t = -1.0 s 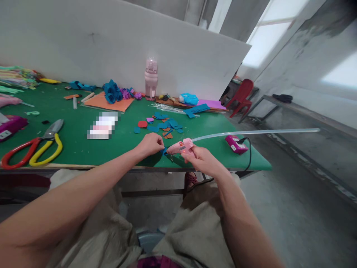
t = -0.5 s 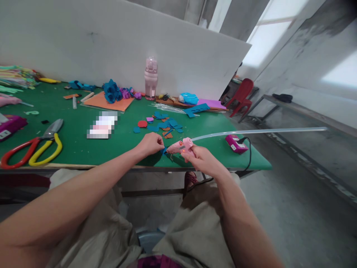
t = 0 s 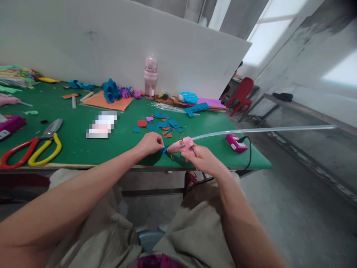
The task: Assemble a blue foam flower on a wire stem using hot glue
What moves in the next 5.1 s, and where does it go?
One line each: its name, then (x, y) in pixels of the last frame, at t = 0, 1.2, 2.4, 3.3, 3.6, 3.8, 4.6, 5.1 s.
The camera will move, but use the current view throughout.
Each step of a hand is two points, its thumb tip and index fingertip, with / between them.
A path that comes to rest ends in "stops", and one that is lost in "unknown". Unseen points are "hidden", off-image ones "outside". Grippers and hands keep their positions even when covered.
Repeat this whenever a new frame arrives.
pink hot glue gun: (182, 145) (185, 144) (183, 145) (180, 145) (181, 145) (184, 144) (204, 137) (199, 138)
right hand: (184, 153)/(187, 160) (186, 151)/(186, 157) (184, 153)/(186, 159) (181, 154)/(182, 157) (182, 153)/(184, 157) (184, 152)/(186, 158) (201, 138)/(197, 142) (202, 138)/(203, 143)

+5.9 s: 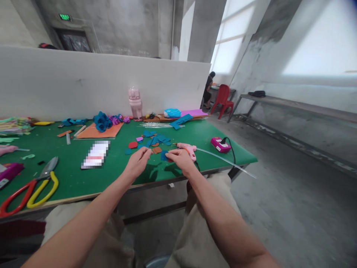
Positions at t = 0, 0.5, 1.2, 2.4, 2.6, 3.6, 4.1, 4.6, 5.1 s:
wire stem with blue foam tip: (163, 156) (166, 149) (165, 150) (164, 150) (164, 150) (162, 151) (161, 149) (159, 153) (159, 155)
left hand: (152, 152)/(154, 156) (158, 157)/(160, 162) (161, 160)/(160, 165) (162, 161)/(161, 166) (163, 162)/(163, 166) (162, 161)/(160, 166) (162, 160)/(160, 164) (156, 156)/(157, 159) (157, 157)/(159, 158)
right hand: (166, 155)/(165, 160) (168, 148)/(167, 151) (166, 149)/(166, 152) (167, 148)/(166, 151) (166, 149)/(164, 151) (165, 150)/(162, 151) (160, 154)/(159, 150) (158, 159)/(158, 151) (158, 161)/(158, 152)

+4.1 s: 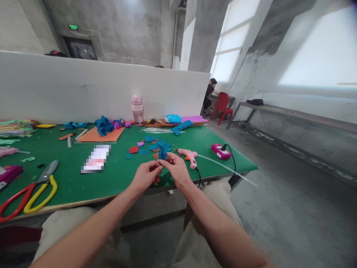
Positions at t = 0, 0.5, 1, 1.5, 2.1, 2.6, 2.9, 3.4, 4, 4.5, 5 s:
wire stem with blue foam tip: (162, 155) (161, 159) (160, 160) (161, 160) (156, 160) (156, 158) (155, 159) (154, 161) (155, 161) (152, 163) (155, 160)
left hand: (164, 166)/(162, 170) (158, 161)/(159, 164) (159, 162)/(160, 163) (160, 162)/(160, 164) (157, 161)/(154, 163) (158, 161)/(157, 162) (158, 161)/(156, 164) (157, 160)/(152, 164) (158, 161)/(156, 165) (158, 160)/(151, 164) (158, 162)/(161, 161)
right hand: (161, 160)/(160, 155) (160, 165)/(160, 156) (160, 167)/(160, 157) (159, 168)/(160, 158) (156, 165)/(159, 164) (158, 163)/(160, 164) (157, 163)/(158, 166) (155, 168)/(154, 169) (155, 168)/(156, 169) (153, 170)/(153, 172) (156, 167)/(156, 170)

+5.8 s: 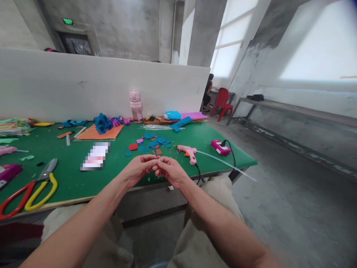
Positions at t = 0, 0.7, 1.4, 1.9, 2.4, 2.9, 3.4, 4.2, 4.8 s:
wire stem with blue foam tip: (156, 156) (153, 156) (142, 150) (137, 155) (136, 153) (135, 151) (134, 153) (148, 118) (142, 121)
left hand: (158, 161)/(160, 158) (157, 159)/(154, 162) (147, 151)/(144, 155) (142, 154)/(141, 158) (140, 154)/(140, 157) (139, 154)/(139, 157) (139, 155)/(139, 157) (150, 120)/(152, 125) (143, 122)/(145, 127)
right hand: (157, 161)/(156, 164) (154, 165)/(154, 168) (158, 159)/(156, 168) (155, 160)/(156, 169) (153, 163)/(156, 170) (153, 164)/(155, 169) (153, 163)/(154, 169) (153, 163)/(154, 171) (149, 123)/(146, 127)

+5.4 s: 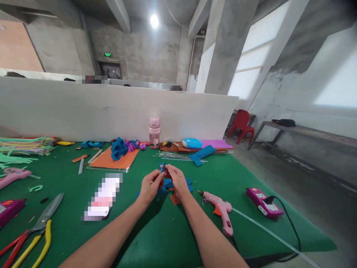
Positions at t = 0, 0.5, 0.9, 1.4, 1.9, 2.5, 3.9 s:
right hand: (168, 165)/(161, 167) (165, 169)/(164, 172) (167, 166)/(162, 169) (163, 171)/(162, 174) (163, 171)/(161, 171) (163, 171)/(163, 167) (175, 162)/(173, 161)

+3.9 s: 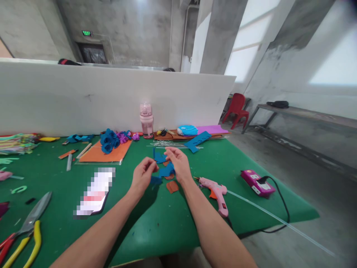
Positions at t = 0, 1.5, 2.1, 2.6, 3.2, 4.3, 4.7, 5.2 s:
wire stem with blue foam tip: (154, 156) (155, 161) (152, 159) (156, 161) (156, 163) (151, 180) (150, 179) (162, 191)
blue foam petal: (156, 181) (156, 181) (154, 174) (161, 168) (158, 187) (158, 187) (158, 187) (164, 199)
left hand: (156, 164)/(157, 167) (153, 165)/(153, 167) (150, 163)/(151, 164) (157, 167)/(156, 168) (154, 165)/(155, 166) (154, 181)/(151, 183) (153, 182)/(152, 182) (163, 193)/(163, 189)
right hand: (168, 152)/(166, 150) (164, 186)/(172, 192) (157, 174)/(159, 178) (162, 159)/(163, 162) (169, 157)/(168, 157) (174, 154)/(172, 156) (176, 158)/(174, 158) (165, 198)/(166, 194)

